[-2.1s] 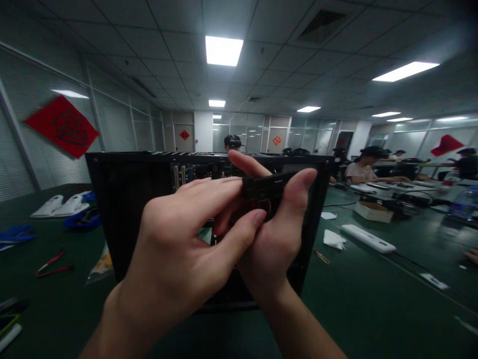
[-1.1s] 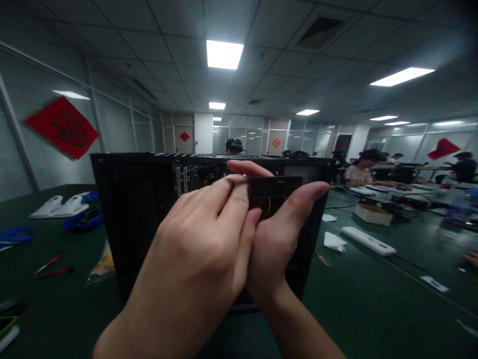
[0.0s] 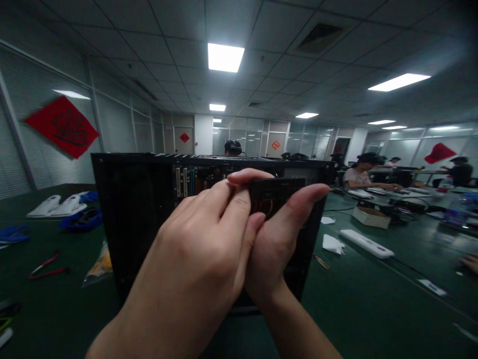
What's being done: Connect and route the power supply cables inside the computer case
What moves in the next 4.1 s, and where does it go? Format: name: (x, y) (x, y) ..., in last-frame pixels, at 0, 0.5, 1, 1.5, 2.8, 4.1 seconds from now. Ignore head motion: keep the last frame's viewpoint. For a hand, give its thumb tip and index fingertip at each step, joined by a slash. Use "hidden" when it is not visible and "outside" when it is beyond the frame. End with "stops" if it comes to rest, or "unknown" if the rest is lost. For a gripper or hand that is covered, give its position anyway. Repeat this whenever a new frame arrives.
black power connector with multicolored wires: (270, 192) (273, 190) (275, 189) (276, 190) (255, 186) (218, 221)
left hand: (255, 224)/(253, 206) (255, 220)/(257, 208) (255, 213)/(265, 209) (257, 213)/(264, 209) (242, 190)/(247, 206) (225, 197)/(225, 194)
right hand: (326, 180)/(239, 179) (323, 183)/(237, 181) (327, 183)/(239, 184) (325, 184)/(240, 185) (284, 193)/(220, 161) (227, 212)/(213, 200)

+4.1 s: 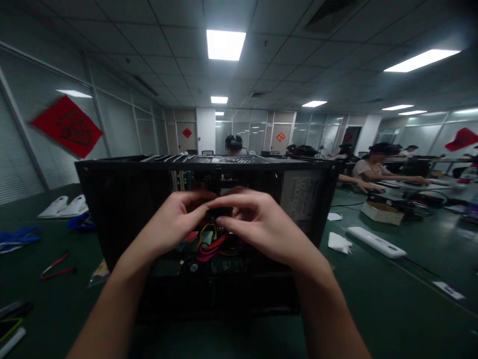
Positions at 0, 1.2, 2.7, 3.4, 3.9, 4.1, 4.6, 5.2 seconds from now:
black power connector with multicolored wires: (211, 229) (231, 235) (220, 237) (221, 238) (221, 239) (219, 235) (222, 237) (220, 242)
left hand: (218, 204)/(221, 198) (219, 230)/(221, 228) (218, 235)/(218, 232) (216, 236)/(216, 235) (219, 243)/(216, 243) (223, 251)/(215, 245) (218, 253)/(214, 251) (222, 250)/(219, 251)

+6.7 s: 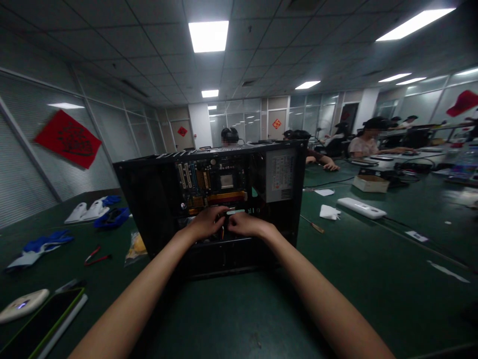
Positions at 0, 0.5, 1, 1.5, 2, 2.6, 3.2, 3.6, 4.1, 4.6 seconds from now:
black power connector with multicolored wires: (225, 224) (224, 209) (221, 209) (223, 212) (232, 216) (231, 218) (231, 218) (230, 217) stops
left hand: (225, 219)/(229, 213) (217, 205)/(224, 197) (214, 210)/(222, 196) (222, 211)/(225, 202) (223, 216)/(227, 212) (224, 217)/(231, 215) (222, 215)/(225, 215) stops
right hand: (229, 228)/(231, 232) (227, 204)/(227, 209) (228, 206)/(220, 196) (236, 207)/(227, 204) unknown

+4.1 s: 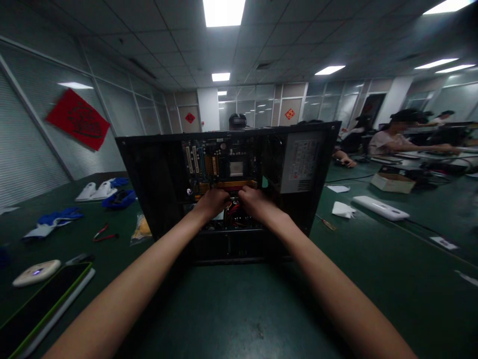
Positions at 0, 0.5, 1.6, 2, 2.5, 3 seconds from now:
black power connector with multicolored wires: (234, 203) (233, 204) (230, 203) (231, 205) (232, 207) (230, 215)
left hand: (228, 203)/(229, 203) (227, 203)/(229, 203) (226, 202)/(226, 204) (229, 209)/(227, 209) (231, 214)/(227, 215) (233, 212)/(227, 218)
right hand: (245, 200)/(240, 201) (242, 201)/(237, 201) (238, 200)/(234, 198) (242, 206)/(239, 203) (247, 228)/(250, 233) (245, 232)/(243, 228)

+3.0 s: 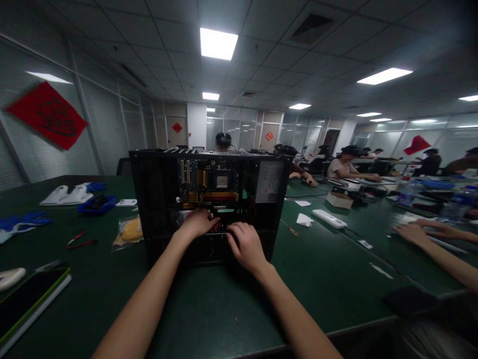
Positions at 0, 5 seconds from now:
right hand: (228, 234)/(227, 232) (221, 228)/(220, 229)

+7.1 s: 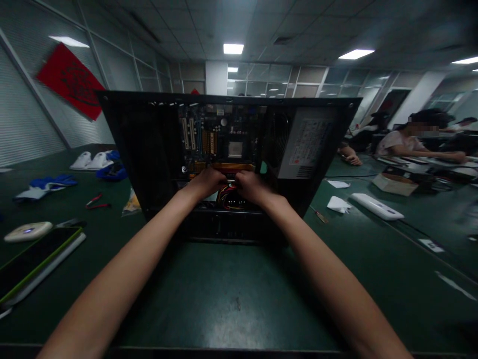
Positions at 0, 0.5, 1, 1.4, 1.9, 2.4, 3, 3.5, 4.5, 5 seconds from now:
left hand: (223, 186)/(227, 186) (222, 184)/(224, 186) (224, 184)/(224, 186) (224, 184)/(225, 183) (220, 187)/(218, 187) (227, 194)/(221, 192) (227, 199)/(221, 201) (222, 184)/(221, 188) stops

